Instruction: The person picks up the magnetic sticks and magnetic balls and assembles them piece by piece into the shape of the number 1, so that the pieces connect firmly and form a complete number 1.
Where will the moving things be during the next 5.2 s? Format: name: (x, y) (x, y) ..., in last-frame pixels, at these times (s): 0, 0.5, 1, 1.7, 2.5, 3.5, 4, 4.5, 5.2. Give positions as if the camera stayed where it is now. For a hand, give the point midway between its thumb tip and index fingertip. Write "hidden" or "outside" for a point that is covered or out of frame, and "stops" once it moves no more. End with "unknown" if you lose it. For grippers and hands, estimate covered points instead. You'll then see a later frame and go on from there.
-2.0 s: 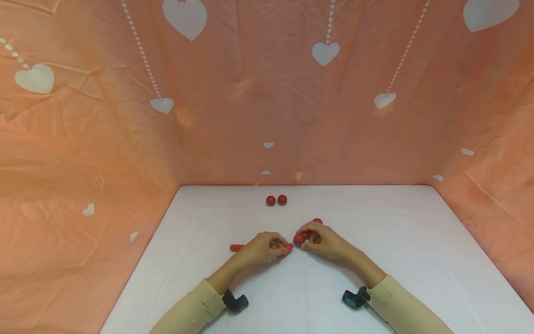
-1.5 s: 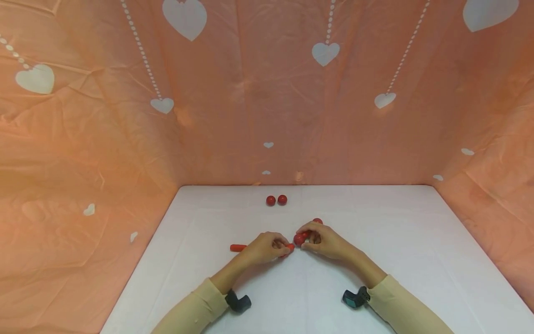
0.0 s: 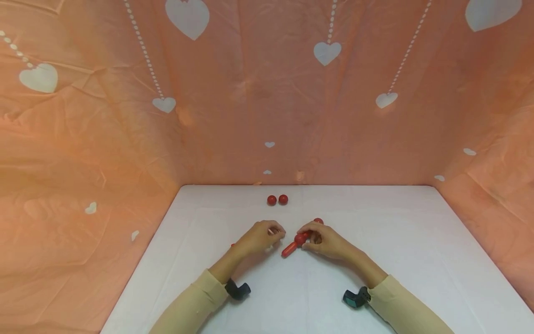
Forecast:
red magnetic ball: (271, 200) (271, 200) (271, 200) (271, 200) (272, 200) (270, 202) (272, 204) (274, 213) (273, 228)
left hand: (282, 236) (274, 221) (270, 208) (266, 201) (269, 202) (267, 203) (270, 205) (272, 215) (271, 231)

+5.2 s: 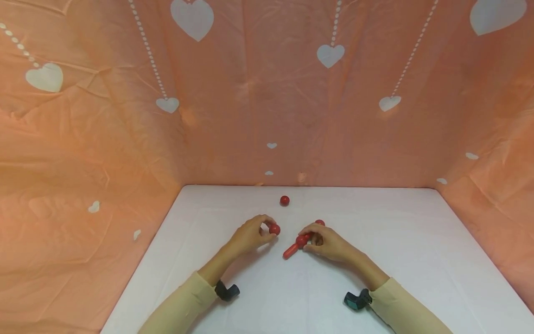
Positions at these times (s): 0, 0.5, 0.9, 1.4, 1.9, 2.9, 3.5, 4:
red magnetic ball: (275, 229) (273, 239) (272, 247) (274, 253) (277, 257) stops
left hand: (272, 232) (270, 242) (270, 249) (271, 257) (273, 261) (275, 262) (268, 256) (260, 251)

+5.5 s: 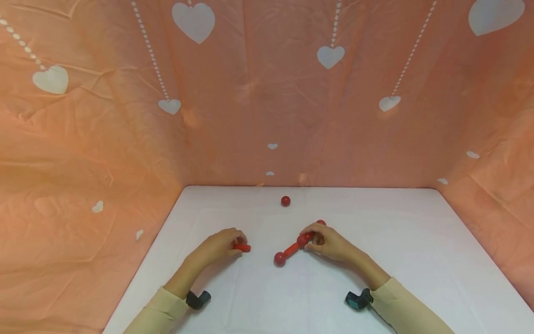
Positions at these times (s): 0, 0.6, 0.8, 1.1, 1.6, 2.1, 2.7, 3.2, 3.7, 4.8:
red magnetic stick: (242, 248) (242, 247) (242, 247) (242, 247) (243, 247) (245, 248) (253, 253) (258, 257) (262, 263) (266, 267)
left hand: (239, 250) (241, 251) (241, 250) (241, 250) (241, 250) (243, 251) (250, 257) (256, 263) (260, 267) (265, 272)

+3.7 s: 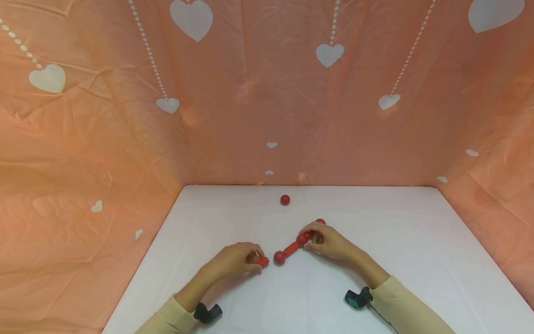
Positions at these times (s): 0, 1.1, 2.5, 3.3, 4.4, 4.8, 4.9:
left hand: (260, 266) (265, 271) (267, 270) (265, 261) (269, 222) (273, 210) (275, 207)

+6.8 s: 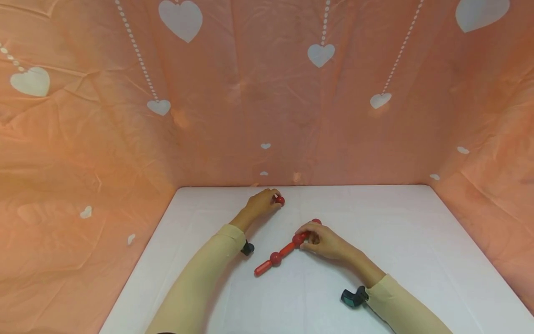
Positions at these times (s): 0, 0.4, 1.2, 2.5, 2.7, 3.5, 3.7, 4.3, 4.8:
red magnetic ball: (279, 200) (279, 201) (270, 206) (249, 232) (247, 235) (243, 251) (243, 255) (243, 266) (244, 269)
left hand: (278, 202) (277, 203) (268, 208) (247, 235) (245, 238) (241, 254) (241, 258) (241, 268) (241, 272)
right hand: (295, 242) (295, 243) (295, 243) (289, 242) (285, 243) (271, 253) (268, 256) (262, 263) (263, 265)

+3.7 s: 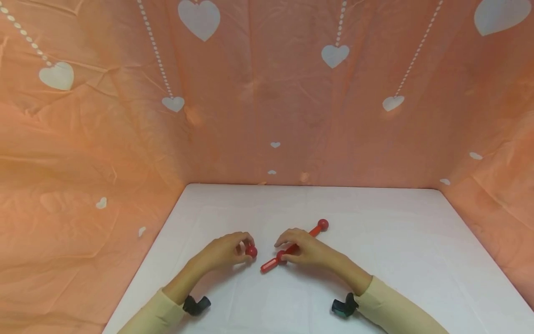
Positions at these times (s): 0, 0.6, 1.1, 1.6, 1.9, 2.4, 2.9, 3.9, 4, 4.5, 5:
red magnetic stick: (269, 265) (269, 265) (269, 265) (269, 265) (269, 265) (269, 265) (269, 265) (271, 266) (271, 266) (278, 267) (284, 266)
red magnetic ball: (281, 256) (281, 256) (282, 257) (282, 257) (282, 257) (282, 256) (281, 256) (284, 256) (284, 256) (288, 256) (292, 254)
red magnetic ball: (251, 252) (251, 263) (252, 266) (254, 270) (256, 272) (256, 272) (255, 273) (259, 275) (260, 275) (267, 277) (274, 279)
left hand: (248, 256) (249, 265) (249, 269) (250, 274) (253, 277) (252, 276) (252, 276) (255, 277) (256, 277) (263, 280) (269, 282)
right hand: (275, 254) (270, 261) (271, 264) (271, 263) (271, 263) (274, 260) (282, 252) (284, 258) (285, 258) (288, 256) (291, 256)

